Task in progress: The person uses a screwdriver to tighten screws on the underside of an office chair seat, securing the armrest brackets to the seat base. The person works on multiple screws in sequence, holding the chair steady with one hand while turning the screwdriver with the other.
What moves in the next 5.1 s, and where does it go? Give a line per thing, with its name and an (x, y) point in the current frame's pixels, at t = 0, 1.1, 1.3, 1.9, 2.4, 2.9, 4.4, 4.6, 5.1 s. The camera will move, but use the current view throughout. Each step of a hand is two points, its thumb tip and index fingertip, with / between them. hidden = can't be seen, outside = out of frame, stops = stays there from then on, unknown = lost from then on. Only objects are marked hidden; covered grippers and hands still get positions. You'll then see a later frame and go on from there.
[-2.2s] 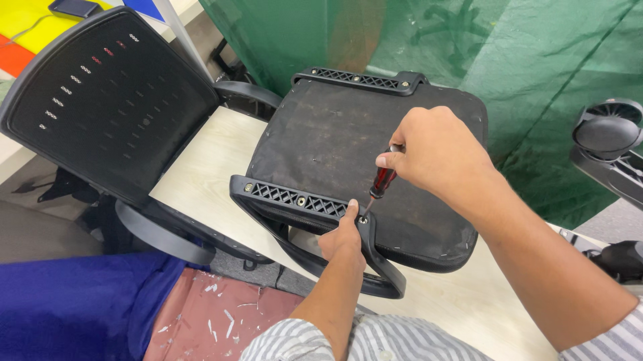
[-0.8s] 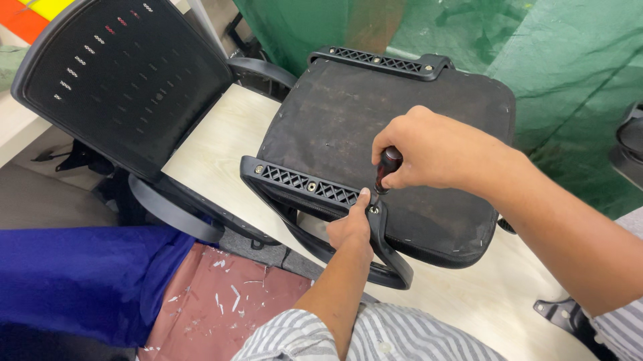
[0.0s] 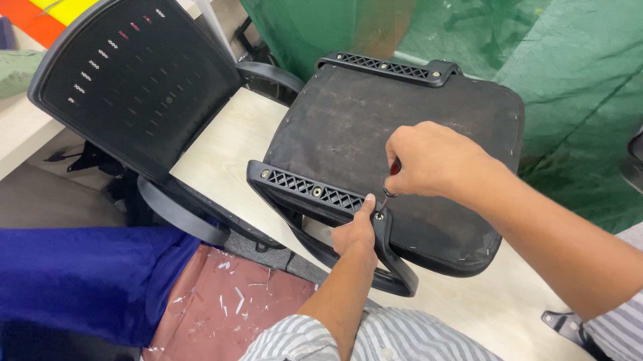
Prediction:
right hand: (401, 186)/(405, 171) (408, 201)/(393, 170) (406, 192)/(389, 174) (401, 201)/(398, 173) (401, 191)/(397, 167) (419, 191)/(401, 168) (402, 192)/(393, 186) (392, 189)/(394, 178) (411, 191)/(394, 161)

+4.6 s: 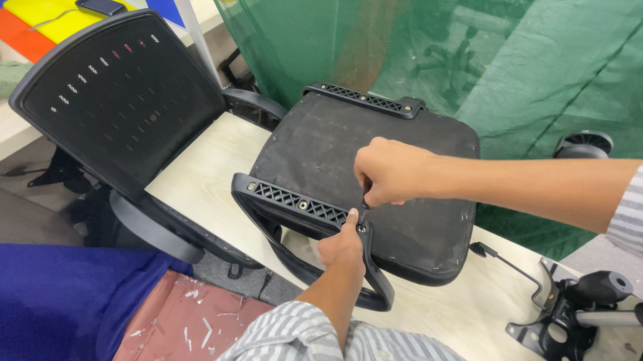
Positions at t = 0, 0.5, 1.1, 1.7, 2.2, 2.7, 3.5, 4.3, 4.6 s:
red and black screwdriver: (367, 195) (377, 194) (375, 194) (376, 203) (376, 202) (373, 199) (373, 193) (380, 200) (379, 205)
right hand: (374, 202)/(375, 192) (391, 203)/(376, 177) (379, 196)/(376, 174) (378, 182)/(404, 190) (393, 211)/(382, 193) (380, 199)/(407, 208) (384, 196)/(366, 179) (364, 189)/(402, 191) (371, 191)/(397, 192)

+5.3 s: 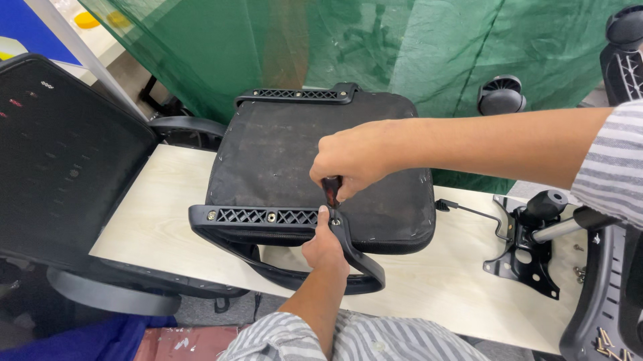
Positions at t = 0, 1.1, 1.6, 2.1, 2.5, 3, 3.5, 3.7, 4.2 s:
red and black screwdriver: (332, 191) (333, 181) (328, 187) (334, 180) (347, 182) (343, 188) (340, 186) (345, 187) (336, 187)
right hand: (343, 201)/(337, 191) (327, 182)/(317, 155) (333, 187)/(315, 160) (326, 182)/(328, 147) (354, 174)/(350, 145) (348, 199)/(341, 164) (335, 200)/(334, 159) (331, 202)/(344, 160) (338, 185)/(329, 154)

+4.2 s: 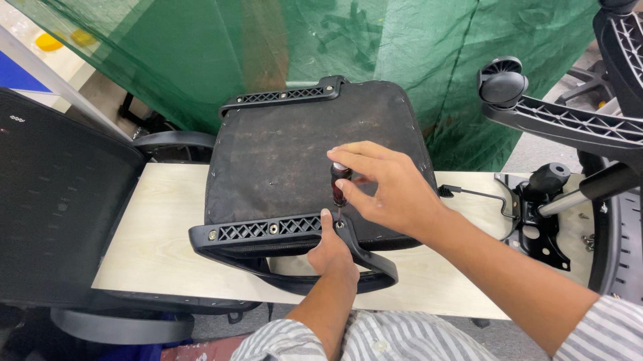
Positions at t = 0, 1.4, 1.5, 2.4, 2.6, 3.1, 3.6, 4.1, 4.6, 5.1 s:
right hand: (342, 185)/(329, 153) (343, 175)/(368, 156) (344, 174)/(371, 161) (357, 195)/(354, 181) (355, 192)/(356, 181) (361, 188)/(359, 183) (352, 199)/(354, 179) (360, 186)/(347, 183) (348, 197)/(351, 187) (357, 202)/(341, 179)

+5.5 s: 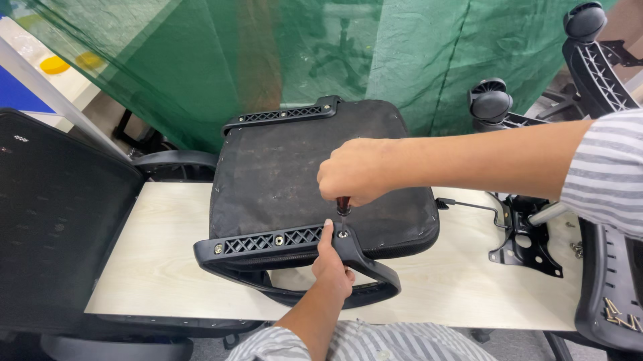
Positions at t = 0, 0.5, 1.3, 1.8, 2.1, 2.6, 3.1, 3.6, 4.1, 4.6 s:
red and black screwdriver: (344, 205) (343, 204) (344, 214) (344, 205) (343, 204) (351, 203) (354, 201) (362, 199) (352, 199) (348, 202)
right hand: (355, 197)/(353, 193) (355, 205)/(350, 201) (359, 200)/(356, 197) (357, 210)/(348, 206) (352, 211)/(344, 201) (367, 208)/(358, 188) (370, 204)/(357, 195) (365, 207)/(371, 189) (372, 198)/(353, 196) (360, 212)/(351, 204)

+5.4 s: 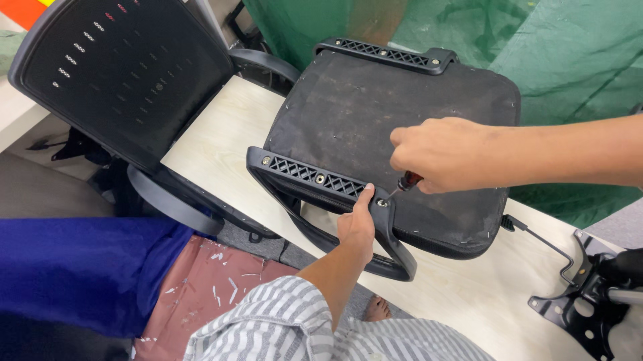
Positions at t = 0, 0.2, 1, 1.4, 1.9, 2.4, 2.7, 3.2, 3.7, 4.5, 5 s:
red and black screwdriver: (407, 182) (396, 184) (398, 177) (407, 180) (442, 200) (437, 221) (456, 260) outside outside outside outside
left hand: (371, 187)/(372, 213) (370, 186)/(371, 212) (371, 188)/(371, 215) (369, 186)/(365, 219) (371, 193)/(344, 181) (407, 233)/(411, 201) (448, 254)/(436, 252) (534, 344)/(509, 349) outside outside outside
right hand: (422, 189)/(415, 173) (429, 177)/(409, 174) (400, 188)/(398, 169) (411, 188)/(427, 171) (432, 217)/(464, 217) (434, 245)/(447, 250) (453, 279)/(462, 279) outside outside outside outside

